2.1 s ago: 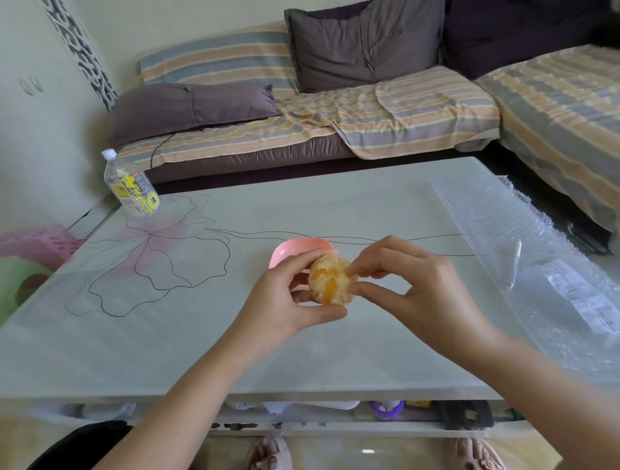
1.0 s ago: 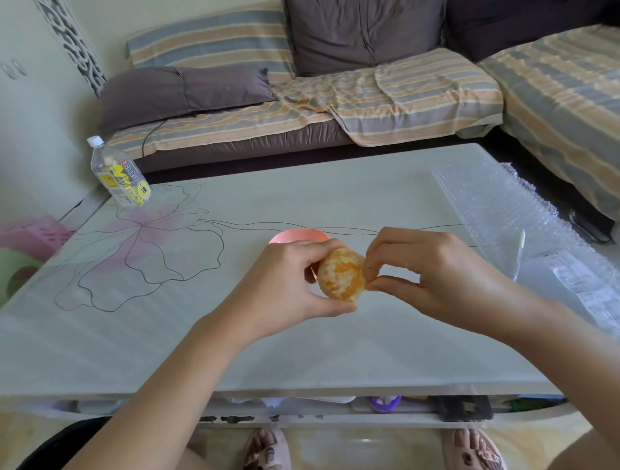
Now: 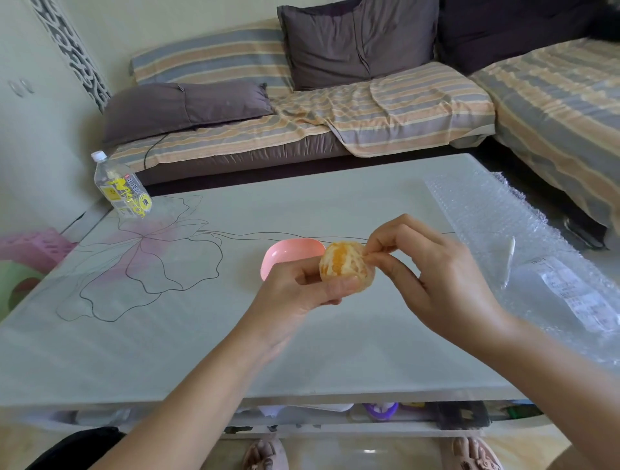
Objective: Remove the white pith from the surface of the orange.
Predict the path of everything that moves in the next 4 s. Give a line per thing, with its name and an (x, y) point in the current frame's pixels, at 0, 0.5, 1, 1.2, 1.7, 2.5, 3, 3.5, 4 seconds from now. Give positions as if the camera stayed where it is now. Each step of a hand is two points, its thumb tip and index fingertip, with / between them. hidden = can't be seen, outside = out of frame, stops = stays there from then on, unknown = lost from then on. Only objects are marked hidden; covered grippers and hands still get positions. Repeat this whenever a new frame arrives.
peeled orange: (346, 267) (315, 249) (314, 271) (318, 274) (327, 277) (334, 269) (333, 265) (332, 261) (315, 259)
left hand: (362, 287)/(363, 278) (327, 255)/(322, 248) (332, 295)/(325, 267) (335, 300)/(326, 266) (345, 303)/(334, 250) (358, 297)/(341, 248) (357, 294)/(341, 244) (350, 286)/(337, 244) (336, 287)/(318, 243)
right hand: (375, 246)/(370, 251) (358, 276)/(360, 277) (373, 288)/(362, 288) (370, 293)/(369, 288) (343, 281)/(337, 275) (352, 274)/(351, 260) (357, 253)/(351, 256) (360, 250)/(356, 254) (362, 266)/(355, 270)

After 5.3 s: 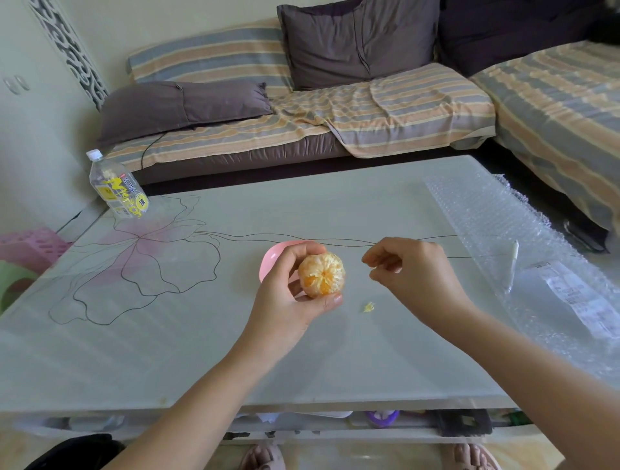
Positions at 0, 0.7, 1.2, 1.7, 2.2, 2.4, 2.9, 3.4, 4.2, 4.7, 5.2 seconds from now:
peeled orange: (322, 274) (321, 281) (317, 277) (328, 270) (334, 259) (331, 253) (337, 262) (336, 257) (341, 267) (341, 267) (339, 281)
left hand: (346, 302)/(331, 254) (342, 304)/(328, 258) (341, 300)/(327, 248) (342, 293)/(333, 237) (355, 284)/(340, 221) (359, 279)/(331, 216) (357, 295)/(342, 234) (350, 291)/(339, 246) (356, 294)/(340, 251) (359, 298)/(340, 254) (347, 289)/(349, 278)
right hand: (382, 272)/(366, 264) (377, 288)/(364, 277) (344, 272)/(343, 270) (351, 274)/(345, 278) (359, 254)/(360, 262) (364, 248)/(360, 253) (396, 240)/(373, 245) (358, 259)/(357, 247) (364, 259)/(357, 253) (367, 259)/(367, 263) (361, 264)/(351, 260)

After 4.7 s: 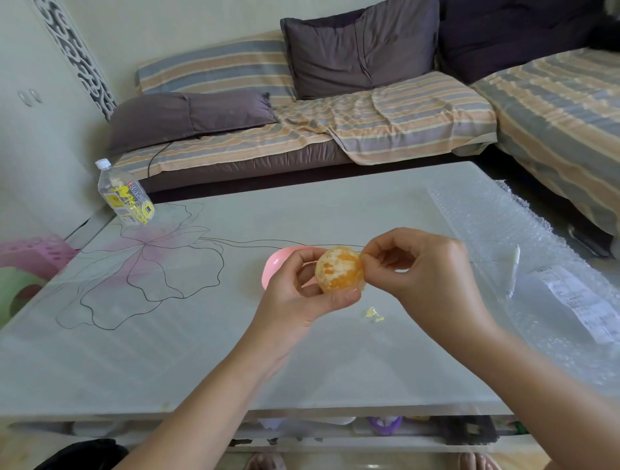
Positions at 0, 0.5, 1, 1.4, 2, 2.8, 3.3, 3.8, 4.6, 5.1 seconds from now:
peeled orange: (340, 271) (338, 284) (337, 289) (335, 289) (335, 282) (338, 289) (339, 291) (341, 292) (335, 294) (333, 293)
left hand: (357, 302)/(339, 258) (345, 292)/(348, 283) (351, 281)/(344, 301) (346, 280)/(344, 302) (336, 286)/(349, 275) (335, 279)/(356, 289) (344, 276)/(359, 292) (339, 291)/(354, 293) (338, 286)/(344, 293) (337, 286)/(342, 292)
right hand: (365, 263)/(364, 267) (358, 268)/(349, 264) (356, 274)/(355, 286) (357, 276)/(359, 286) (368, 259)/(363, 264) (352, 262)/(349, 267) (356, 256)/(354, 266) (358, 253)/(356, 261) (353, 276)/(348, 280) (357, 270)/(361, 282)

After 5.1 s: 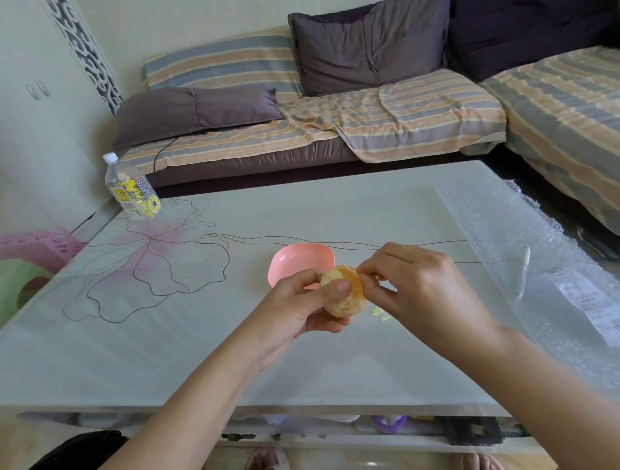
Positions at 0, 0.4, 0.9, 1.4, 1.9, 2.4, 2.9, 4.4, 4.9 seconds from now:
peeled orange: (343, 291) (338, 284) (341, 290) (319, 286) (315, 290) (313, 289) (313, 290) (363, 273) (366, 267)
left hand: (347, 283)/(351, 290) (345, 294)/(347, 271) (345, 311)/(352, 268) (318, 283)/(326, 285) (314, 280)/(326, 287) (311, 280)/(325, 285) (315, 284)/(325, 287) (387, 297)/(368, 256) (387, 286)/(370, 250)
right hand: (368, 268)/(371, 280) (366, 270)/(367, 279) (383, 261)/(379, 266) (388, 302)/(385, 295) (387, 288)/(372, 294) (381, 301)/(371, 287) (378, 298)/(364, 284) (388, 269)/(379, 266) (395, 262)/(391, 269)

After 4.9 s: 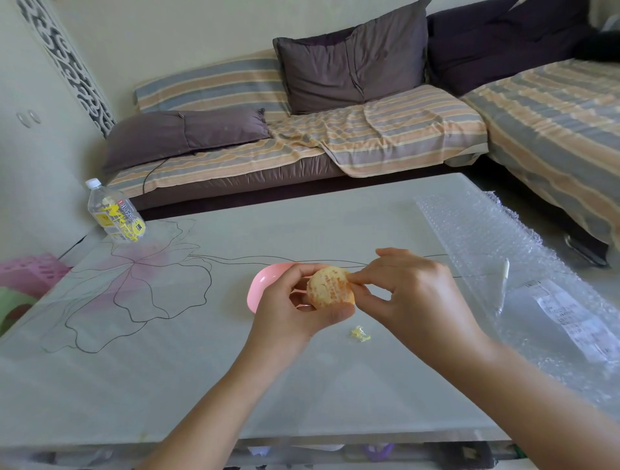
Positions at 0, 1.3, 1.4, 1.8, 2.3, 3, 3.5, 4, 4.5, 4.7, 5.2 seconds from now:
peeled orange: (331, 291) (324, 298) (325, 297) (323, 300) (315, 314) (298, 315) (304, 309) (319, 308) (322, 308) (320, 301) (317, 305)
left hand: (354, 309)/(336, 273) (350, 321)/(326, 285) (349, 321)/(328, 283) (344, 328)/(329, 284) (330, 339)/(320, 296) (303, 345)/(304, 297) (315, 327)/(312, 286) (321, 316)/(329, 282) (320, 321)/(331, 283) (317, 314)/(324, 275) (323, 315)/(325, 278)
right hand: (360, 285)/(357, 292) (349, 289)/(349, 293) (350, 290)/(349, 293) (348, 289)/(346, 293) (353, 303)/(359, 304) (363, 293)/(347, 296) (314, 323)/(313, 306) (328, 321)/(329, 316) (334, 323)/(335, 325) (328, 319)/(338, 303) (329, 318)/(334, 315)

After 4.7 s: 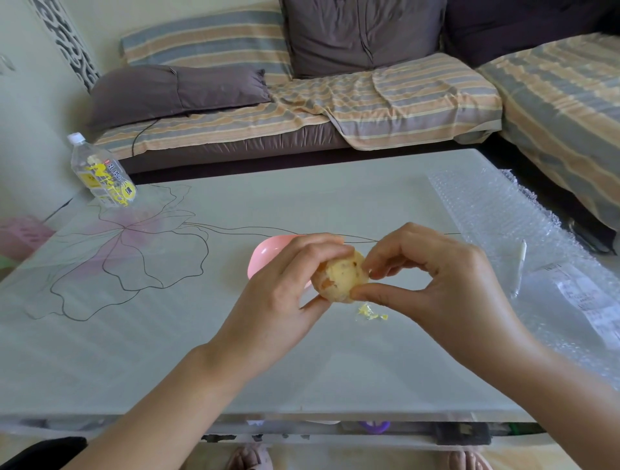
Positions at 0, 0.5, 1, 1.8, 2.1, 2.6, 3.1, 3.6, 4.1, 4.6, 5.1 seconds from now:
peeled orange: (340, 276) (336, 281) (337, 274) (330, 272) (331, 277) (328, 276) (326, 274) (320, 292) (297, 301) (289, 290) (311, 282)
left hand: (332, 291)/(346, 248) (341, 291)/(346, 251) (344, 294)/(343, 243) (343, 300)/(333, 243) (345, 307)/(331, 251) (351, 306)/(330, 254) (353, 299)/(323, 257) (335, 316)/(318, 280) (298, 300)/(316, 298) (305, 322)/(295, 272) (330, 320)/(314, 250)
right hand: (352, 296)/(364, 279) (351, 296)/(358, 293) (356, 288)/(362, 279) (356, 266)/(353, 271) (357, 270)/(353, 275) (354, 273)/(353, 278) (353, 283)/(353, 289) (372, 285)/(384, 287) (381, 280)/(370, 286) (350, 269)/(363, 271) (326, 299)/(314, 278)

